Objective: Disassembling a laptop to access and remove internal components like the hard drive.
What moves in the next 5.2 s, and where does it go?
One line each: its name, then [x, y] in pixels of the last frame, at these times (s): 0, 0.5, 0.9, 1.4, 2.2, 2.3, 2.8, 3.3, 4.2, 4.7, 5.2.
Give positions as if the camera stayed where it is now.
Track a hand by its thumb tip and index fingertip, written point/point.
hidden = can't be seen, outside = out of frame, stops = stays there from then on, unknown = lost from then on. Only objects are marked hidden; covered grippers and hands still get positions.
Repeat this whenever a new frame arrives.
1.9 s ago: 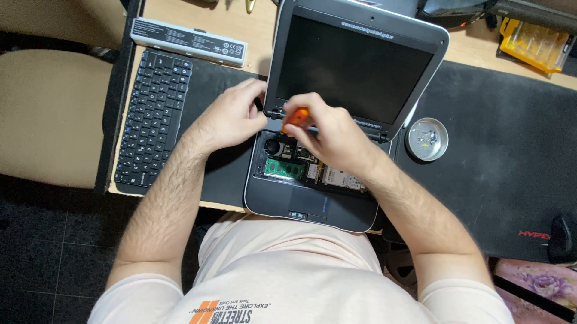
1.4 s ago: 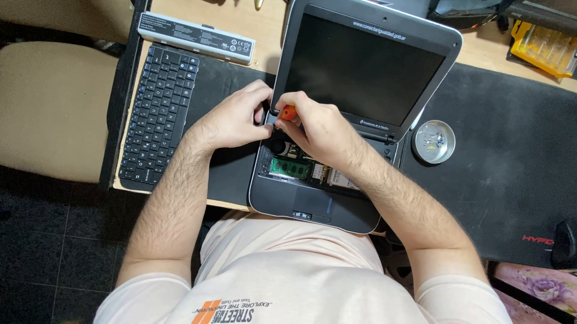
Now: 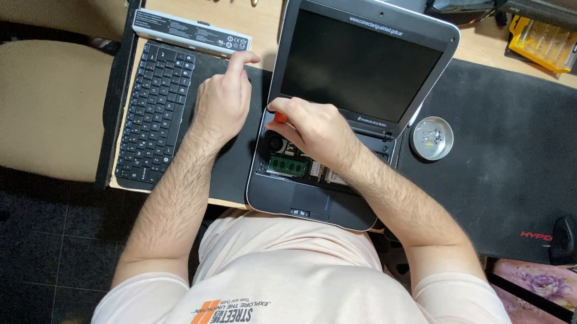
orange-handled screwdriver: [279, 119] [277, 122] [278, 119] [277, 120] [285, 116] [279, 117] [279, 114] [286, 109] [477, 132] [498, 132] [473, 143]
left hand: [241, 74]/[253, 59] [267, 100]/[270, 96] [272, 105]/[264, 105] [271, 105]/[262, 105] [272, 99]/[262, 103] [273, 100]/[264, 104] [269, 103]/[259, 104] [271, 97]/[262, 104] [269, 99]/[257, 106] [269, 99]/[254, 105] [318, 153]/[325, 165]
right hand: [269, 124]/[274, 108] [276, 125]/[258, 111] [280, 112]/[264, 112] [281, 111]/[260, 116] [276, 118]/[272, 99] [279, 113]/[271, 108] [284, 103]/[260, 99] [272, 118]/[269, 104] [448, 125]/[452, 129] [483, 122]/[488, 128] [454, 136]/[448, 141]

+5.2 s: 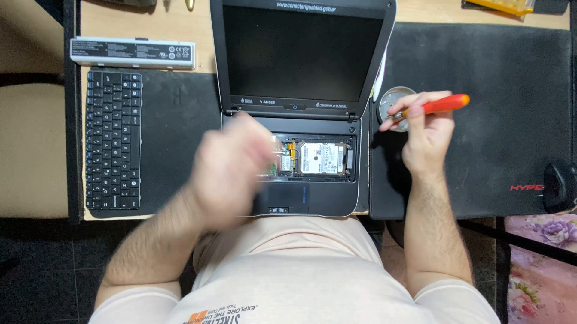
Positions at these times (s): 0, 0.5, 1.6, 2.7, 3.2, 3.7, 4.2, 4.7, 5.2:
orange-handled screwdriver: [435, 106] [389, 132] [378, 161] [371, 170] stops
left hand: [258, 152]/[274, 161] [319, 283]/[354, 286] [227, 150]/[220, 168] [231, 148]/[220, 166] stops
right hand: [414, 103]/[411, 109] [367, 130]/[397, 108] [364, 162]/[385, 140] [386, 166]/[364, 168] [384, 167]/[373, 157] [374, 167]/[376, 159] [384, 160]/[364, 165] [380, 167]/[372, 160] [379, 167]/[364, 166]

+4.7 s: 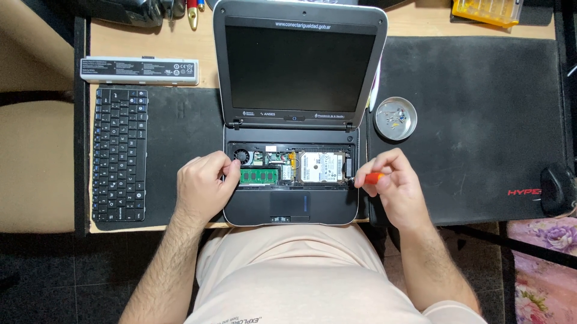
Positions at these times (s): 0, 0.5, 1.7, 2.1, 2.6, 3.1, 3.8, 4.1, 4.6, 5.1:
orange-handled screwdriver: [371, 179] [369, 179] [380, 166] [428, 126] [432, 117] [372, 142] [370, 147] [365, 153] [367, 148] [371, 144]
right hand: [380, 175]/[372, 169] [379, 174]/[364, 174] [369, 163]/[376, 157] [405, 125]/[411, 121] [413, 113]/[415, 112] [355, 144]/[360, 138] [352, 148]/[375, 130] [367, 156]/[364, 143] [386, 140]/[373, 140] [390, 135]/[372, 125]

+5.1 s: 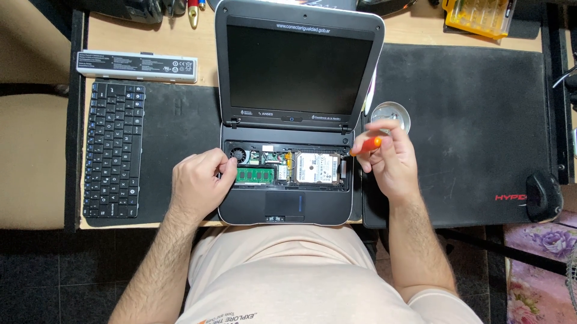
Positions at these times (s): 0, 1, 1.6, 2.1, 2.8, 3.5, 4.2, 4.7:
orange-handled screwdriver: [368, 146] [367, 148] [366, 147] [374, 146] [437, 128] [316, 139] [300, 143] [299, 143]
right hand: [386, 137]/[369, 127] [388, 143]/[366, 137] [382, 142]/[371, 135] [369, 143]/[365, 130] [416, 120]/[420, 118] [305, 150]/[310, 111] [299, 148]/[292, 128] [300, 139]/[285, 134]

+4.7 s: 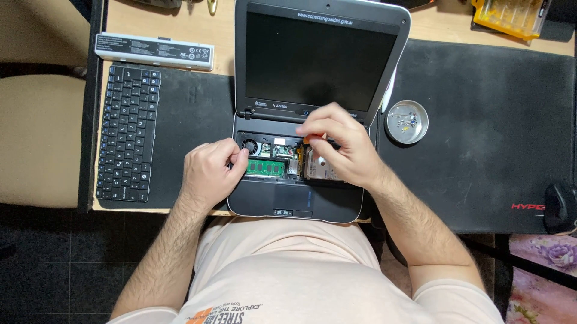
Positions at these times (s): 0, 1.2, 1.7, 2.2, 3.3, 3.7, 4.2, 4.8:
orange-handled screwdriver: [311, 139] [313, 136] [312, 132] [320, 135] [326, 147] [315, 163] [315, 165] [311, 185]
right hand: [313, 134]/[297, 128] [313, 135]/[309, 129] [323, 125]/[297, 119] [311, 137]/[313, 126] [326, 148]/[318, 136] [313, 165]/[306, 161] [311, 168]/[305, 163] [307, 194]/[291, 185]

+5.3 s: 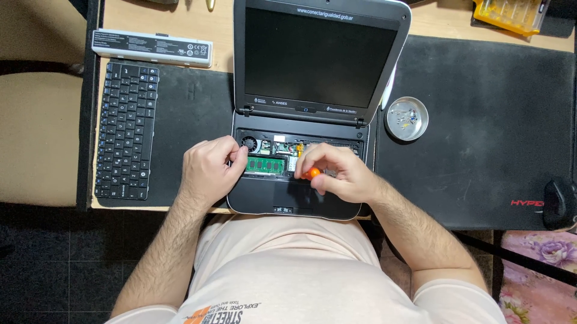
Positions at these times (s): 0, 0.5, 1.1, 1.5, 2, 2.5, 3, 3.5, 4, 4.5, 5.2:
orange-handled screwdriver: [312, 173] [310, 169] [311, 172] [309, 166] [313, 174] [322, 155] [326, 147] [452, 101] [414, 109] [318, 154] [306, 164]
left hand: [243, 147]/[230, 162] [243, 146]/[230, 162] [243, 147]/[230, 162] [243, 146]/[230, 162] [243, 147]/[231, 162] [244, 146]/[231, 162] [244, 147]/[231, 163] [240, 150]/[229, 164] [251, 152]/[240, 164] [295, 166]/[292, 165] [294, 165]/[290, 165]
right hand: [307, 182]/[304, 172] [315, 164]/[294, 171] [313, 169]/[299, 173] [315, 162]/[293, 163] [312, 180]/[303, 167] [321, 156]/[304, 152] [333, 139]/[321, 143] [436, 96]/[447, 100] [391, 110]/[399, 106] [305, 166]/[307, 150] [308, 170]/[306, 159]

